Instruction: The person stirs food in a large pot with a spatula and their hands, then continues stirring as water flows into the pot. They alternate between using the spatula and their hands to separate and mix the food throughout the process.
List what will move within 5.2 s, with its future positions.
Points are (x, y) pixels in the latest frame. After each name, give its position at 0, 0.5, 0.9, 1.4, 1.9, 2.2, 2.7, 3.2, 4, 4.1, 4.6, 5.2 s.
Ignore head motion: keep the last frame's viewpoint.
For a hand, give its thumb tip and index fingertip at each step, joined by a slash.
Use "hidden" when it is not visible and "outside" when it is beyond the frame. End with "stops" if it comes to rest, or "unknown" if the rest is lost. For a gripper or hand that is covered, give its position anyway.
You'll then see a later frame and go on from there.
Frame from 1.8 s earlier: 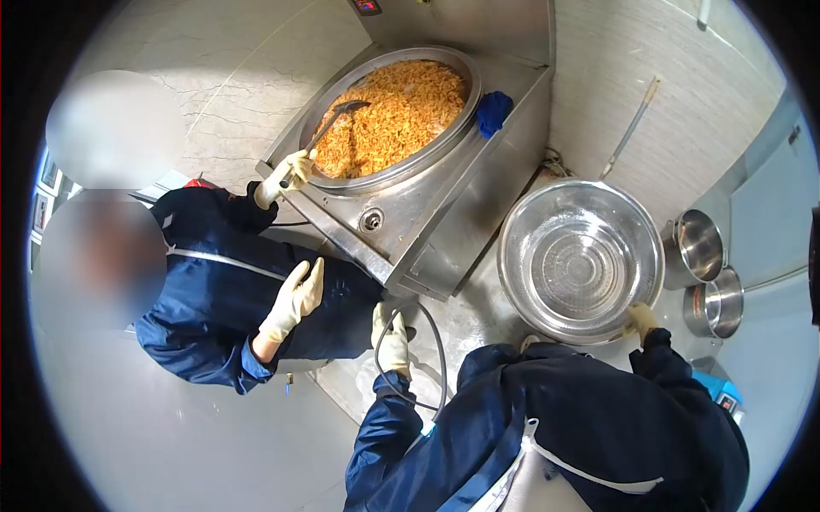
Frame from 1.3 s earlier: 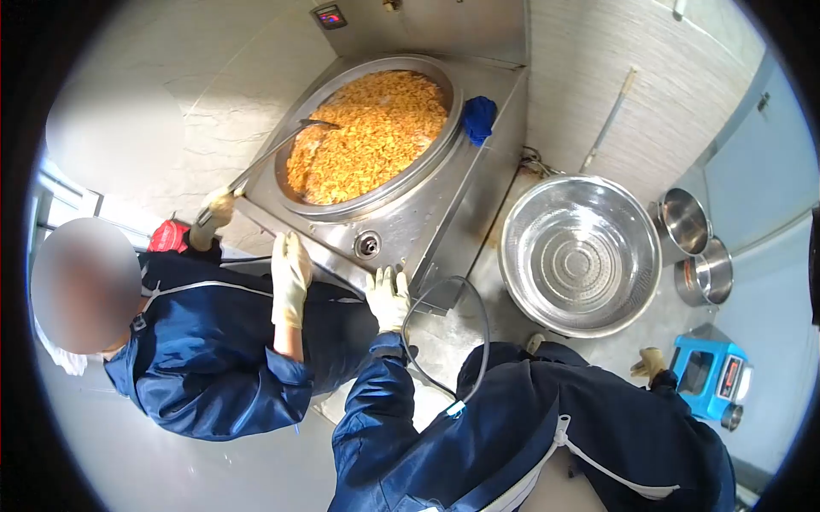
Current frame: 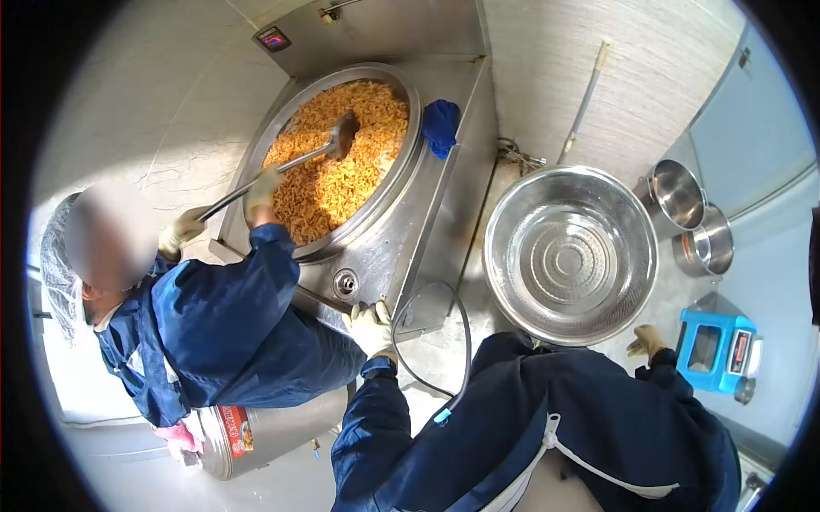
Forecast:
long-handled metal spatula: (282, 169) (286, 164) (227, 181) (239, 176) (207, 194) (201, 193) (239, 154) (228, 166) (246, 131) (257, 126) (236, 136) (205, 173)

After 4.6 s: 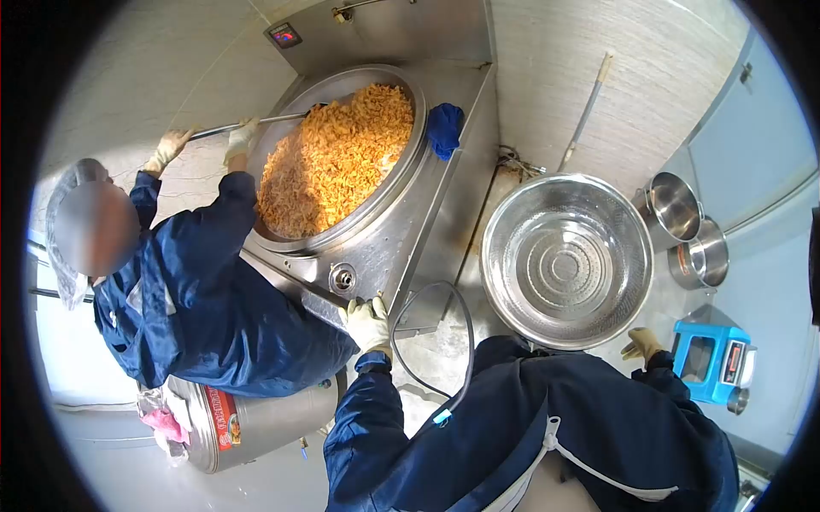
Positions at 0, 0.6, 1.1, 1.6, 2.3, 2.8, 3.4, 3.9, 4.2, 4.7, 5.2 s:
long-handled metal spatula: (246, 124) (213, 160) (219, 205) (227, 195) (227, 181) (222, 177) (228, 184) (234, 208) (244, 209) (254, 208) (253, 210)
right hand: (631, 334)/(627, 334) (632, 334)/(628, 334) (634, 329)/(632, 330) (631, 329)/(630, 333) (645, 312)/(642, 313) (634, 315)/(631, 316) (636, 325)/(634, 327) (628, 336)/(625, 333) (628, 336)/(625, 334) (628, 338)/(624, 337) (624, 335)/(622, 343)

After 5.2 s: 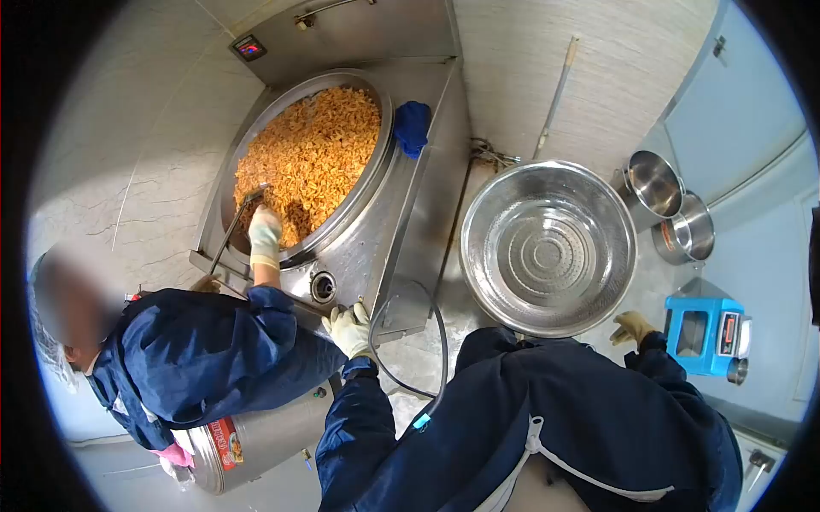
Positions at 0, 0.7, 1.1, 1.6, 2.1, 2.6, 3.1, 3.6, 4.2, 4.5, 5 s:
long-handled metal spatula: (231, 232) (235, 228) (233, 227) (233, 228) (233, 229) (232, 230) (233, 228) (230, 232) (224, 234) (220, 238) (215, 241)
right hand: (617, 318)/(615, 326) (618, 316)/(617, 322) (621, 315)/(620, 321) (623, 313)/(622, 318) (622, 313)/(620, 316) (622, 314)/(620, 317) (623, 315)/(621, 318) (622, 310)/(621, 315) (619, 307)/(617, 314) (611, 304)/(610, 312) (576, 284)/(576, 290)

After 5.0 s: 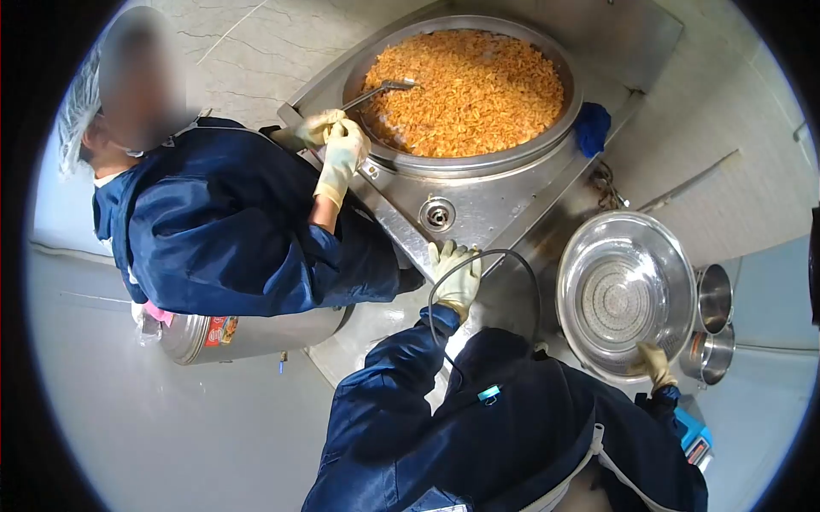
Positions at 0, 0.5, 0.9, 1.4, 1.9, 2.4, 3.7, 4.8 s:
long-handled metal spatula: (357, 101) (373, 91) (391, 87) (377, 90) (368, 90) (365, 89) (374, 89) (374, 89)
right hand: (640, 343)/(634, 347) (636, 369)/(639, 369) (633, 352)/(627, 356) (634, 365)/(633, 367) (636, 328)/(631, 332) (634, 340)/(631, 343) (638, 358)/(636, 359) (637, 339)/(632, 346)

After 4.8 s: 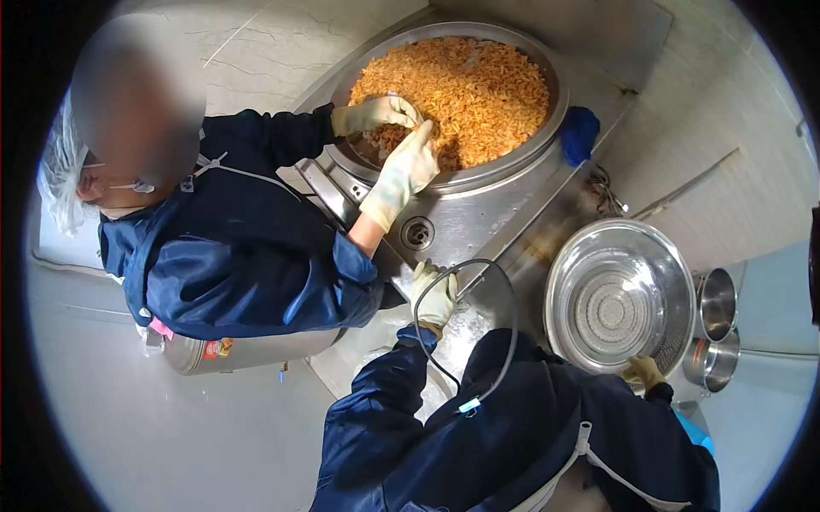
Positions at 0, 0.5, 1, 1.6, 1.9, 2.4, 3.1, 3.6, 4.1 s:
right hand: (631, 358)/(627, 364) (632, 358)/(628, 363) (632, 363)/(628, 367) (633, 365)/(628, 369) (635, 347)/(630, 352) (712, 166)/(689, 126) (686, 166)/(655, 153) (653, 258)/(639, 274) (650, 317)/(641, 333)

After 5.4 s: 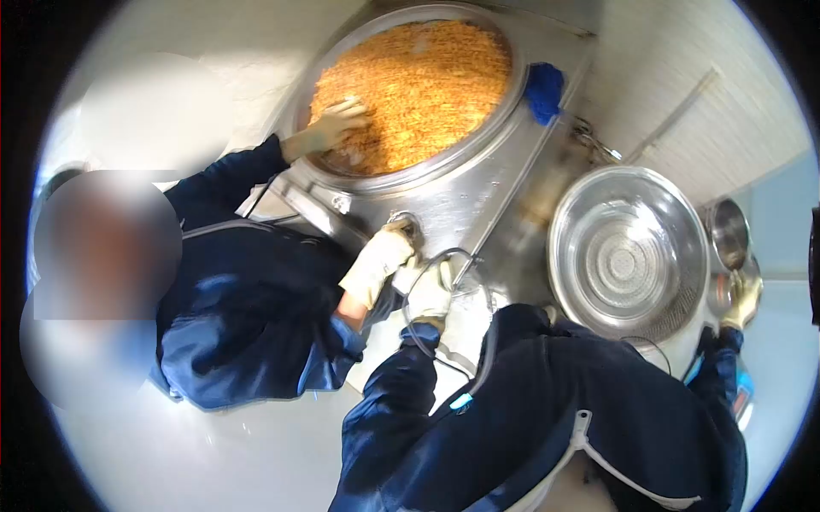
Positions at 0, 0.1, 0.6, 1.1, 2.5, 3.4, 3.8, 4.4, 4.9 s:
long-handled metal spatula: (292, 156) (292, 156) (292, 156) (292, 156) (304, 141) (273, 158) (286, 167) (343, 139) hidden
left hand: (448, 267)/(443, 263) (448, 264)/(444, 257) (452, 268)/(451, 263) (452, 267)/(448, 258) (461, 285)/(457, 267) (458, 276)/(453, 274) stops
right hand: (754, 278)/(747, 268) (745, 282)/(741, 276) (661, 274)/(665, 265) (667, 293)/(669, 290) (522, 220)/(508, 194) (641, 306)/(639, 307) (641, 320)/(639, 319) (639, 312)/(635, 311) (635, 283)/(638, 276)

